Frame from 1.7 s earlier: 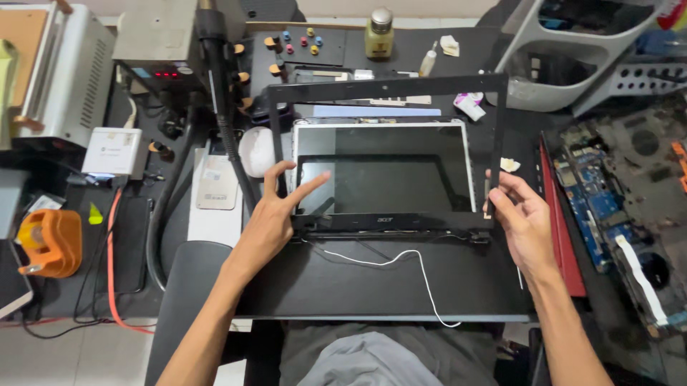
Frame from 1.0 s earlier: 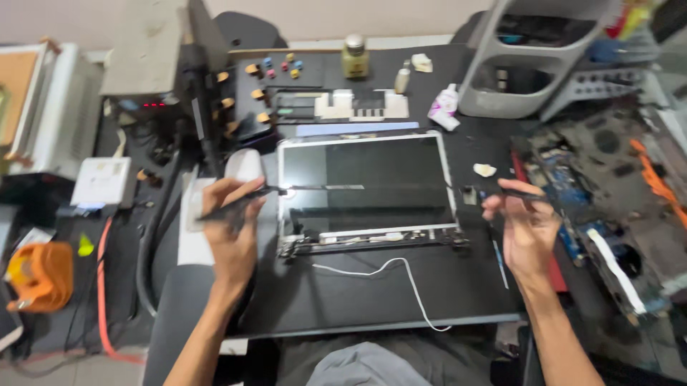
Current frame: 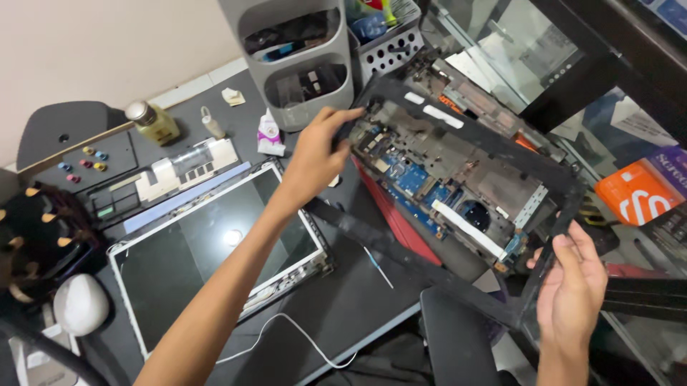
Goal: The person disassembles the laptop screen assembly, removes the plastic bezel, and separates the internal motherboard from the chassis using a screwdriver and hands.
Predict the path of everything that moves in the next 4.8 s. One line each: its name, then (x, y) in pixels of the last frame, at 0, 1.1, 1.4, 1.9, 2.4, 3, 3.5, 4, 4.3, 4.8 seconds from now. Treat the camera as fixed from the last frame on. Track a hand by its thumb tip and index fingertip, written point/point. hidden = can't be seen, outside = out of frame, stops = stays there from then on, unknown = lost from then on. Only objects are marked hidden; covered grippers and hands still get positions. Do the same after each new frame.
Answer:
black plastic screen bezel: (442, 202) (468, 161) (470, 171) (457, 171) (453, 169) (458, 170) (454, 167) (490, 180) (529, 245) (548, 250)
laptop bottom chassis with orange strip: (462, 166) (465, 164) (469, 175) (455, 174) (454, 174) (458, 172) (456, 167) (493, 181) (532, 237) (554, 245)
blue motherboard: (419, 182) (419, 182) (419, 182) (419, 182) (419, 182) (419, 182) (419, 182) (419, 182) (419, 182) (425, 155)
left hand: (346, 142)/(358, 111) (385, 96)/(395, 74) (382, 103)/(390, 84) (387, 103)/(402, 81) (400, 105)/(416, 73) (403, 101)/(400, 66) (355, 117)/(352, 123) (378, 138)/(380, 138) (400, 152)/(396, 160) (388, 165)/(369, 132)
right hand: (560, 238)/(560, 216) (551, 213)/(553, 199) (569, 225)/(563, 205) (541, 239)/(540, 222) (541, 230)/(538, 224) (545, 228)/(538, 215) (543, 226)/(536, 220) (576, 249)/(568, 237) (617, 289)/(612, 280) (633, 300)/(624, 293)

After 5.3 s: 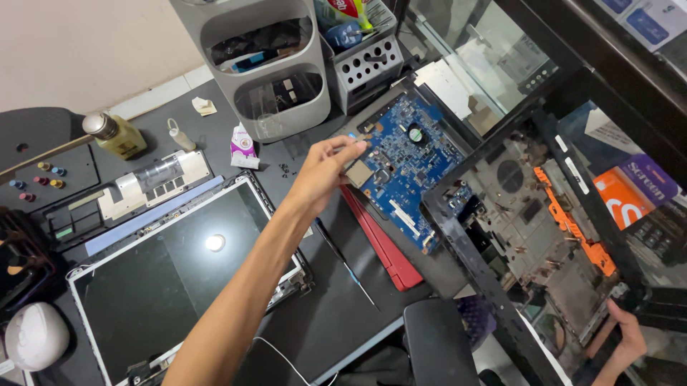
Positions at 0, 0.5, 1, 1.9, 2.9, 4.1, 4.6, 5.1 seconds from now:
black plastic screen bezel: (537, 255) (511, 229) (473, 185) (433, 182) (447, 161) stops
laptop bottom chassis with orange strip: (542, 249) (513, 225) (472, 183) (449, 197) (435, 155) stops
blue motherboard: (408, 166) (265, 181) (320, 204) (429, 177) (434, 166) stops
blue-handled screwdriver: (345, 261) (345, 261) (345, 261) (345, 261) (345, 261) (93, 359) outside outside
left hand: (361, 145)/(363, 151) (189, 159)/(201, 162) (244, 170)/(260, 170) (374, 152)/(370, 155) (253, 186)/(260, 168) outside/(36, 382) outside/(45, 377) outside/(44, 378)
right hand: (620, 305)/(616, 296) (601, 281)/(600, 269) (543, 211)/(532, 202) (548, 199)/(549, 222) (405, 239)/(417, 218) (85, 375)/(63, 366) outside outside

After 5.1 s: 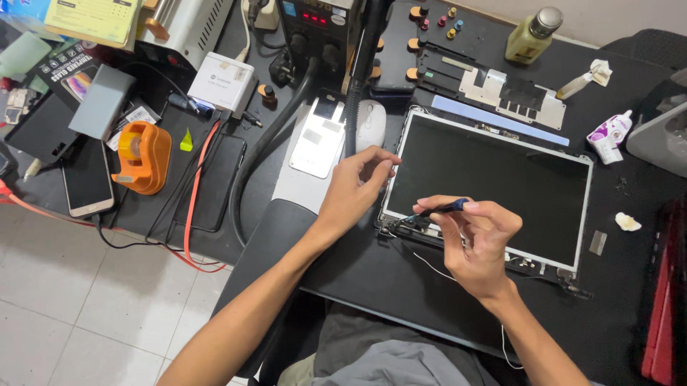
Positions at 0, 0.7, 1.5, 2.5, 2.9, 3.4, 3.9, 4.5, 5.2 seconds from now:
blue-handled screwdriver: (432, 212) (428, 208) (428, 208) (406, 203) (414, 202) (416, 209) (414, 209) (417, 203) (503, 192)
left hand: (389, 162)/(397, 161) (397, 175)/(402, 172) (397, 178)/(403, 173) (403, 217)/(423, 204) (416, 232)/(411, 205) (414, 234)/(410, 206) (413, 238)/(412, 215) (401, 239)/(407, 210) (406, 216)/(404, 214)
right hand: (438, 216)/(468, 204) (430, 215)/(457, 199) (433, 214)/(462, 199) (414, 212)/(425, 203) (408, 218)/(424, 203) (406, 226)/(427, 212) (404, 228)/(419, 216) (419, 222)/(433, 205) (519, 198)/(582, 174)

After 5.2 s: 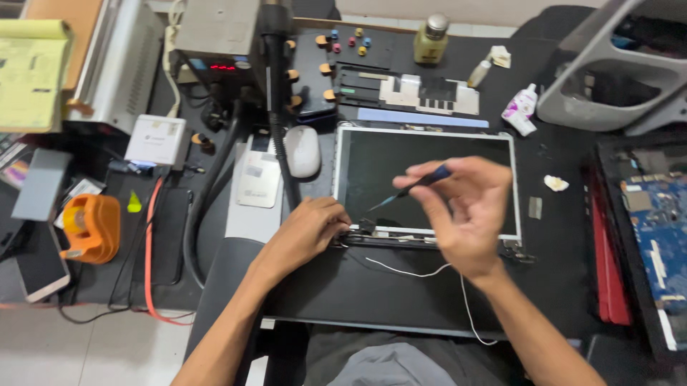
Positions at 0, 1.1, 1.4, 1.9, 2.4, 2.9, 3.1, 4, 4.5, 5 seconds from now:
blue-handled screwdriver: (410, 187) outside outside (552, 115) (364, 64) (356, 64) (352, 66) (347, 62) stops
left hand: (346, 226)/(344, 225) (539, 149)/(541, 144) (519, 148)/(540, 140) (365, 135)/(371, 125) (353, 158)/(354, 139) (354, 166)/(355, 142) stops
right hand: (421, 189)/(457, 159) outside outside (554, 97)/(600, 62) (366, 60)/(379, 26) (360, 59)/(368, 27) (359, 60)/(364, 28) (339, 55)/(352, 35) (348, 50)/(353, 37) (342, 58)/(349, 38)

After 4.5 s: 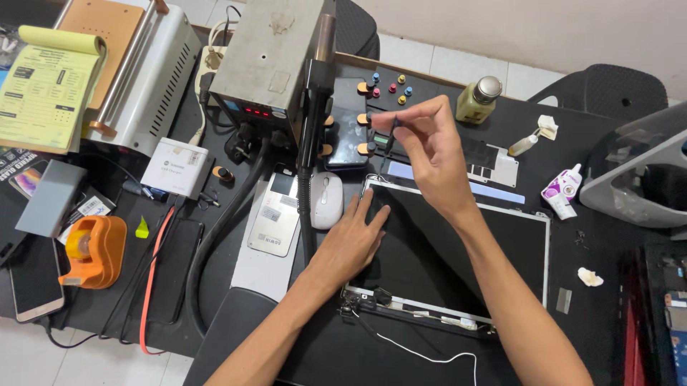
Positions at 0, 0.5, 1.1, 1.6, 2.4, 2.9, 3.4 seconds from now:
blue-handled screwdriver: (389, 145) (390, 148) (386, 148) (387, 155) (381, 153) (398, 151) (450, 172)
left hand: (380, 235)/(384, 205) (380, 234)/(385, 206) (381, 233)/(386, 206) (380, 233)/(385, 205) (382, 233)/(385, 204) (383, 231)/(385, 208) (388, 212)/(382, 204)
right hand: (397, 131)/(406, 121) (390, 138)/(402, 121) (387, 140)/(399, 128) (379, 149)/(397, 134) (375, 154)/(390, 134) (404, 143)/(421, 123) (471, 166)/(509, 141)

